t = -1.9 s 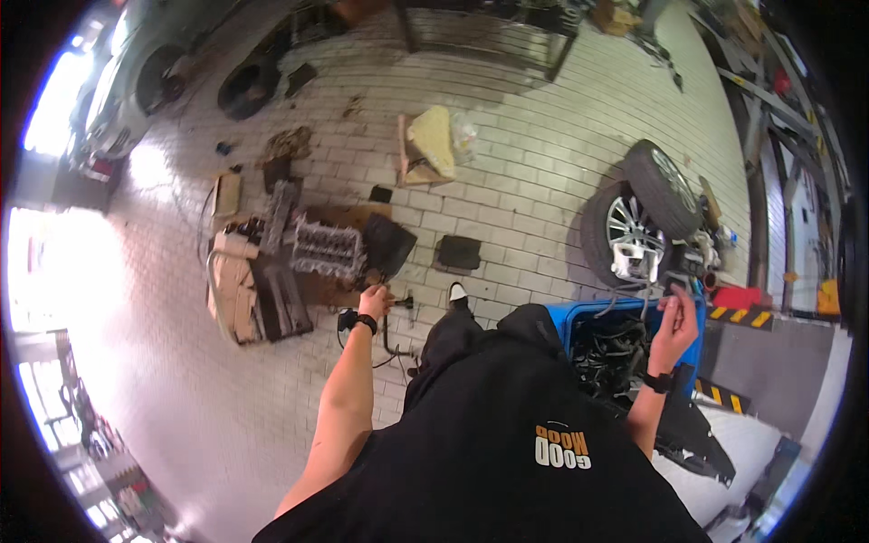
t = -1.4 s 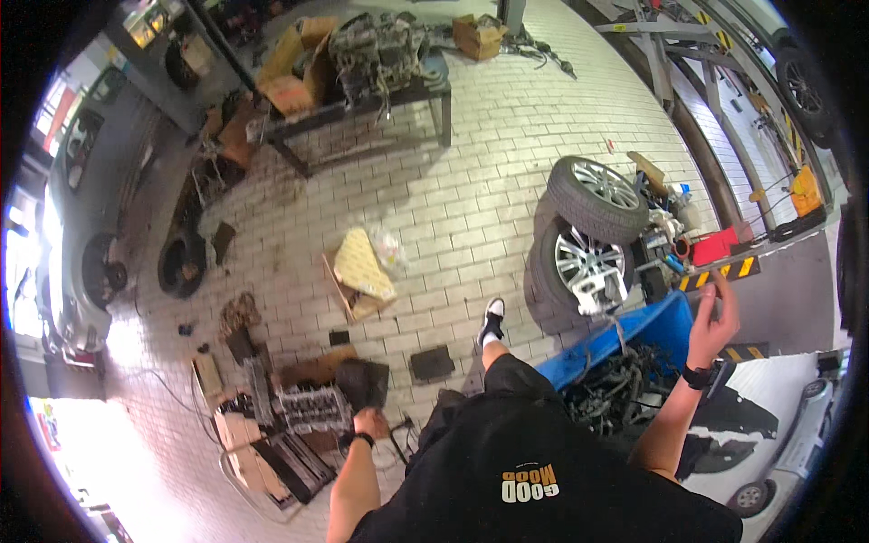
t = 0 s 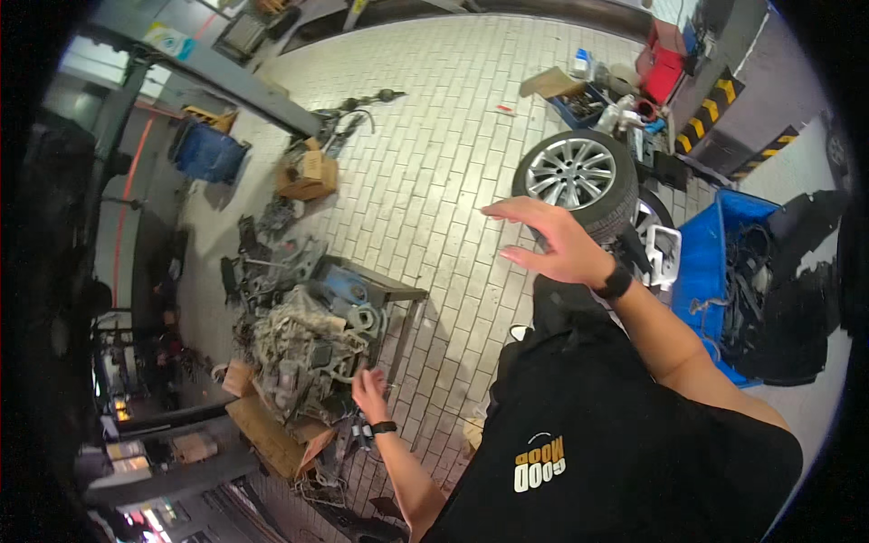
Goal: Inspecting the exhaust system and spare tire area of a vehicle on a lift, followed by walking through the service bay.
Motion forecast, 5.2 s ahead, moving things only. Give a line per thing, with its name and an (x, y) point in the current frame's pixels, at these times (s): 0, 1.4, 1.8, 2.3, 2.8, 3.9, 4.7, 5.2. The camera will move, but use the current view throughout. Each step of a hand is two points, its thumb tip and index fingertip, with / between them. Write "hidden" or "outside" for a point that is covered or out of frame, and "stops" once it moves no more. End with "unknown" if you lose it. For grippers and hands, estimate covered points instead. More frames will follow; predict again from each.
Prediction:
left hand: (364, 371)/(369, 367) (302, 301)/(311, 294) (319, 347)/(326, 342) (348, 346)/(356, 342) (360, 341)/(365, 337) (304, 311)/(305, 313) (298, 310)/(300, 311) (315, 328)/(316, 324)
right hand: (511, 253)/(494, 211) (339, 119)/(340, 129) (285, 182)/(286, 188) (276, 283)/(278, 287) (279, 305)/(284, 307) (270, 297)/(273, 302) (295, 297)/(285, 307) (275, 286)/(276, 288)

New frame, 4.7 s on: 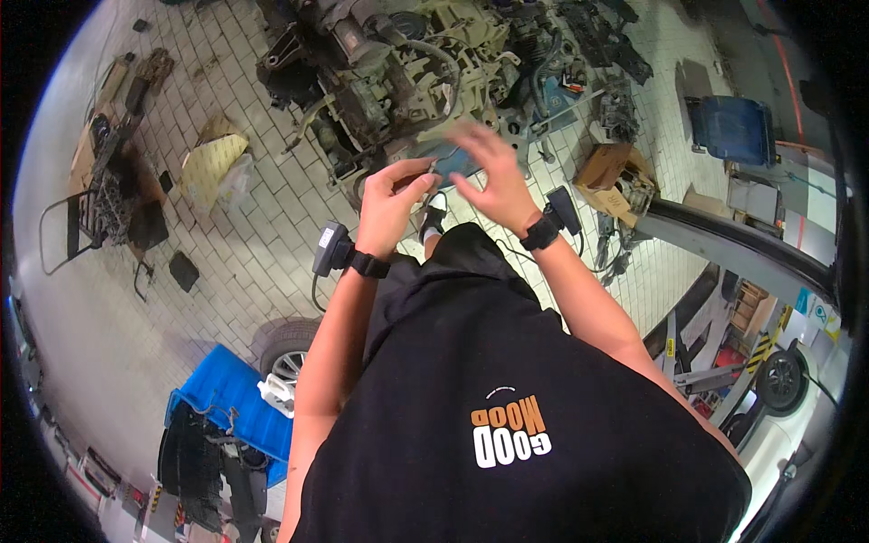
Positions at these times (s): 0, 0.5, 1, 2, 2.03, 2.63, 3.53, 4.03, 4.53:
left hand: (429, 177)/(433, 162) (376, 186)/(391, 175) (304, 212)/(317, 200) (311, 181)/(321, 168) (312, 178)/(322, 166) (348, 163)/(350, 150) (317, 200)/(326, 189) (297, 216)/(306, 207) (273, 205)/(284, 197)
right hand: (460, 175)/(463, 137) (513, 147)/(510, 140) (502, 163)/(498, 156) (528, 191)/(525, 183) (536, 196)/(533, 189) (582, 191)/(577, 187) (566, 163)/(561, 159) (544, 171)/(540, 166) (543, 220)/(540, 212)

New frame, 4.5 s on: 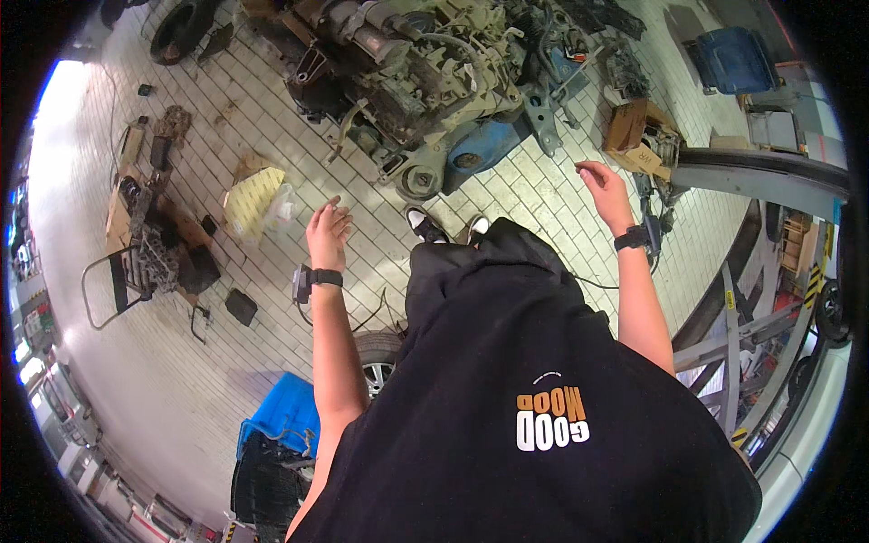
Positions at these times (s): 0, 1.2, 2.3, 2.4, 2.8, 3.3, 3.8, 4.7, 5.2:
left hand: (329, 207)/(338, 198) (309, 275)/(315, 261) (235, 304)/(243, 293) (231, 301)/(239, 291) (214, 280)/(224, 271) (210, 249)/(220, 241) (219, 156)/(229, 152) (241, 102)/(255, 104) (242, 101)/(256, 99)
right hand: (584, 172)/(579, 166) (578, 244)/(573, 237) (450, 225)/(452, 218) (436, 215)/(438, 206) (396, 185)/(406, 161) (398, 162)/(393, 153) (399, 157)/(398, 136) (417, 176)/(413, 151) (442, 206)/(434, 192)

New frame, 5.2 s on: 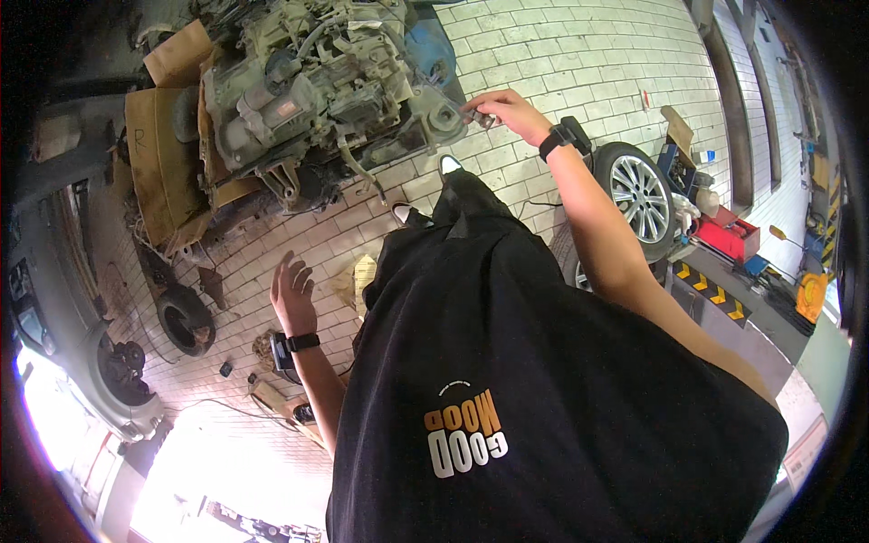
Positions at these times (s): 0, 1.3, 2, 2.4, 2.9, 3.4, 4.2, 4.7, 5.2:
large open cardboard box: (170, 156) (170, 156) (170, 156) (170, 156) (170, 156) (170, 156) (170, 203) (170, 186) (170, 180)
left hand: (285, 267)/(290, 253) (307, 270)/(313, 259) (285, 306)/(291, 295) (278, 290)/(283, 278) (277, 305)/(281, 293) (263, 305)/(267, 292) (187, 241)/(198, 240) (194, 237)/(199, 237) (199, 235)/(205, 239)
right hand: (483, 109)/(464, 111) (420, 112)/(413, 112) (374, 163)/(376, 154) (368, 160)/(365, 145) (419, 151)/(410, 138) (449, 164)/(441, 149) (307, 183)/(305, 164) (332, 178)/(330, 161) (328, 182)/(327, 164)

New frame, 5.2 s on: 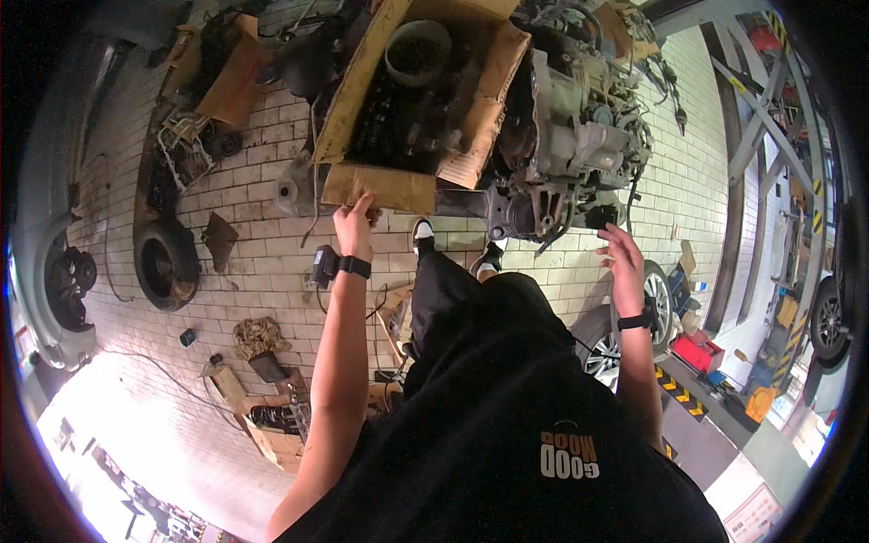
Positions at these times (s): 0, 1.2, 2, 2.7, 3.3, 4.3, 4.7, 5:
left hand: (367, 192)/(371, 200) (378, 197)/(383, 211) (345, 258)/(356, 256) (365, 279)/(370, 273) (488, 400)/(485, 394) (561, 447)/(557, 444) (574, 450)/(572, 447) (567, 478)/(564, 474)
right hand: (615, 243)/(610, 226) (584, 203)/(576, 187) (575, 203)/(568, 186) (588, 195)/(577, 180) (578, 193)/(564, 176) (463, 400)/(455, 398) (459, 415)/(457, 408) (449, 434)/(444, 425)

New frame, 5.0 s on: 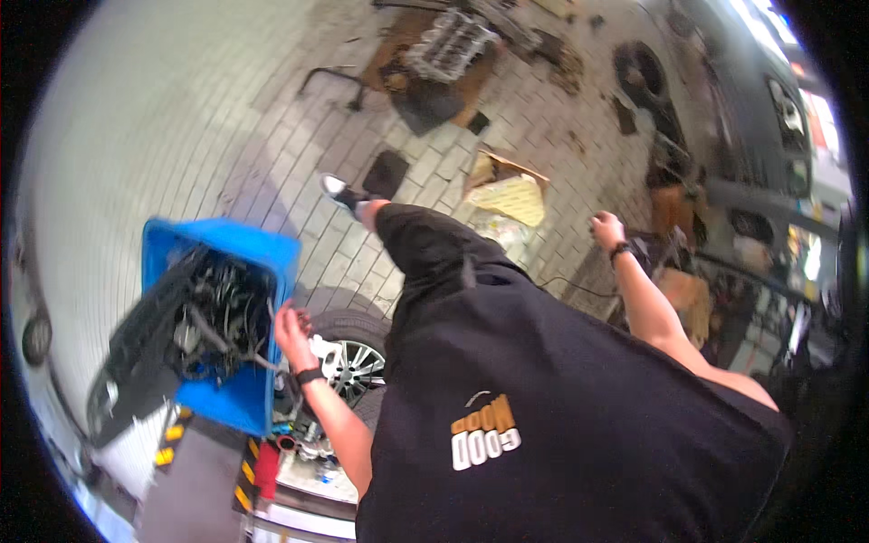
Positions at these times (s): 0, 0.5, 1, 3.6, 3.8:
left hand: (288, 310)/(288, 302) (147, 183)/(153, 176) (117, 53)/(122, 53) unknown
right hand: (592, 220)/(594, 221) (505, 144)/(509, 151) (360, 33)/(368, 40) outside outside

